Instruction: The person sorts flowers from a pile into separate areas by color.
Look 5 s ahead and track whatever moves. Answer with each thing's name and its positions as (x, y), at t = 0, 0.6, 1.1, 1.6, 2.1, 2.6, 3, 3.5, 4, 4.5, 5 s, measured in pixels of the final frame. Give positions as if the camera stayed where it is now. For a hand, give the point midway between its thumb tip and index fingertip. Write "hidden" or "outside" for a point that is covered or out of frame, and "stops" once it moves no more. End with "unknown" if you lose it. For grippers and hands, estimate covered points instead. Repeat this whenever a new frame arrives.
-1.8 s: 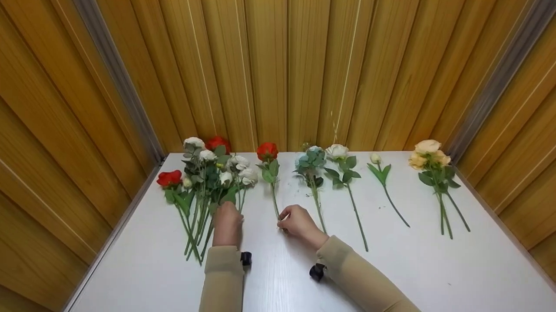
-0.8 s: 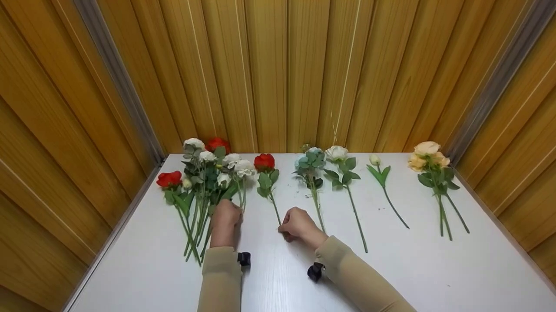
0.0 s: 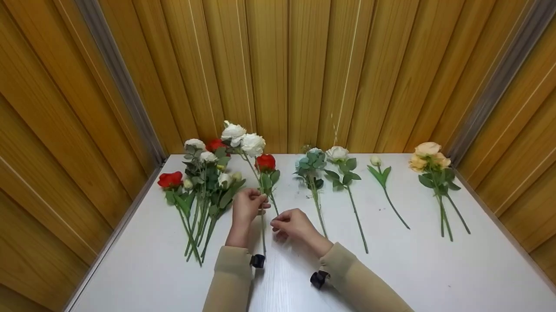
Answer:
white two-bloom flower stem: (257, 174) (275, 175) (311, 163) (351, 164) (357, 177) stops
red rose: (178, 204) (178, 204) (178, 204) (178, 204) (178, 204) (182, 205) (186, 202) (185, 190) (194, 178) (227, 169) (268, 173)
left hand: (269, 199) (287, 200) (227, 195) (194, 209) (189, 223) (194, 224) (198, 217) (193, 209) (203, 198) (240, 191) (279, 195)
right hand: (276, 228) (288, 230) (324, 212) (357, 207) (365, 216) (366, 220) (368, 221) (369, 219) (368, 205) (335, 206) (292, 228)

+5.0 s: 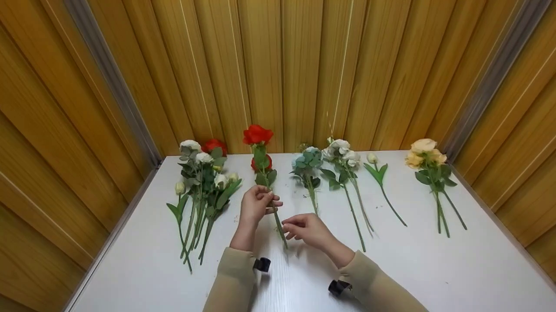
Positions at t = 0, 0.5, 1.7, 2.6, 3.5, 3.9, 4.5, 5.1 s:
red rose: (264, 173) (269, 173) (278, 185) stops
white tulip: (180, 218) (180, 218) (182, 215) (183, 212) (189, 183) (236, 170) (275, 178) (320, 172)
left hand: (276, 195) (263, 192) (183, 228) (187, 231) (198, 201) (245, 187) (280, 195) (215, 209)
right hand: (289, 227) (287, 231) (286, 225) (285, 225) (286, 222) (278, 222) (282, 220) (328, 206)

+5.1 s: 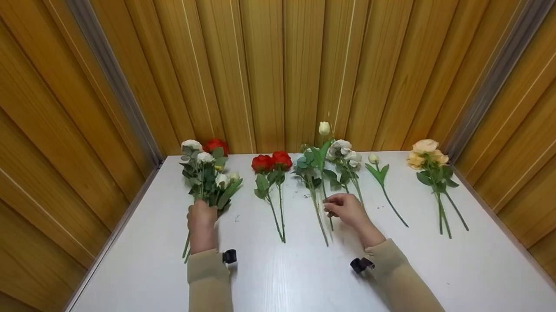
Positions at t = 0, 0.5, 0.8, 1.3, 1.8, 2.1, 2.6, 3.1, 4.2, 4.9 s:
white tulip: (322, 172) (369, 171) (383, 179) (382, 186) stops
white rosebud stem: (215, 199) (215, 199) (215, 199) (215, 199) (216, 202) (217, 199) (220, 192) (242, 183) (295, 183) (346, 177)
left hand: (217, 209) (210, 223) (212, 226) (214, 225) (220, 228) (223, 223) (227, 212) (248, 199) (294, 202) (224, 209)
right hand: (329, 207) (373, 201) (386, 205) (390, 209) (390, 213) (391, 212) (387, 202) (363, 199) (306, 219) (354, 210)

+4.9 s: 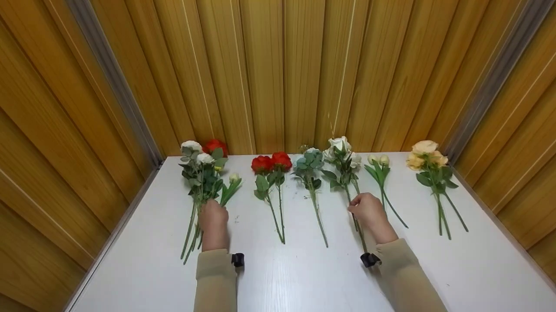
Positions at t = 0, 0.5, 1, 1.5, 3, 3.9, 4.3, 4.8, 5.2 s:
white rosebud stem: (346, 179) (352, 188) stops
white tulip: (223, 201) (222, 204) (224, 206) (226, 206) (279, 183) (311, 174) (351, 167) (381, 176) (381, 182)
left hand: (224, 210) (220, 221) (221, 222) (224, 224) (288, 201) (244, 194) (200, 205) (205, 225) (213, 223)
right hand: (354, 211) (371, 221) (365, 224) (364, 221) (301, 223) (322, 209) (358, 194) (386, 197) (392, 205)

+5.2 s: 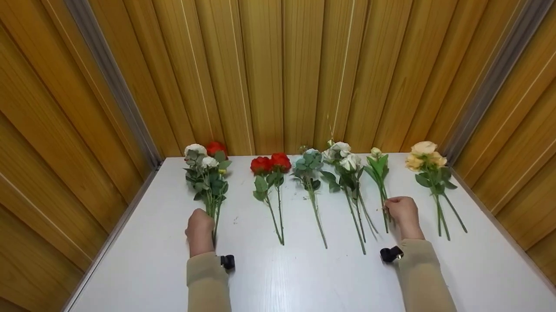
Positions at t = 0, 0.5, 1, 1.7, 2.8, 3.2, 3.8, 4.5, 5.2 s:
red rose: (211, 179) (209, 180) (197, 179) (194, 158) (266, 159) (275, 162) (279, 181) (276, 185) (274, 185)
leafy white flower spray with bud: (203, 181) (203, 181) (203, 181) (203, 181) (203, 181) (203, 181) (203, 181) (238, 182) (229, 167)
left hand: (212, 224) (209, 219) (204, 210) (213, 195) (283, 196) (291, 200) (242, 221) (240, 217) (235, 201)
right hand: (391, 206) (395, 210) (394, 208) (389, 197) (298, 227) (289, 235) (286, 231) stops

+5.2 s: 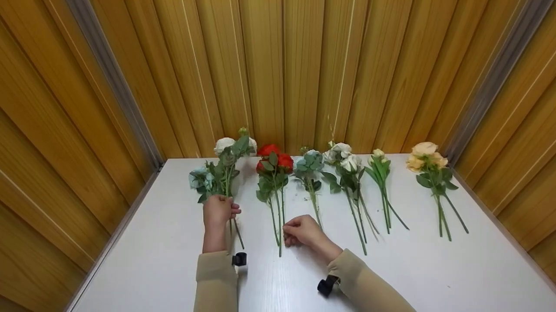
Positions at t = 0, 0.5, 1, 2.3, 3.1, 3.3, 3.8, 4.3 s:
leafy white flower spray with bud: (229, 169) (249, 155) (280, 153) (338, 153) (353, 177) stops
left hand: (236, 202) (257, 193) (287, 197) (224, 208) (218, 214) (218, 213) (224, 215) (229, 218)
right hand: (287, 232) (285, 229) (285, 224) (344, 209) (363, 221) (364, 222) (363, 221) (362, 216)

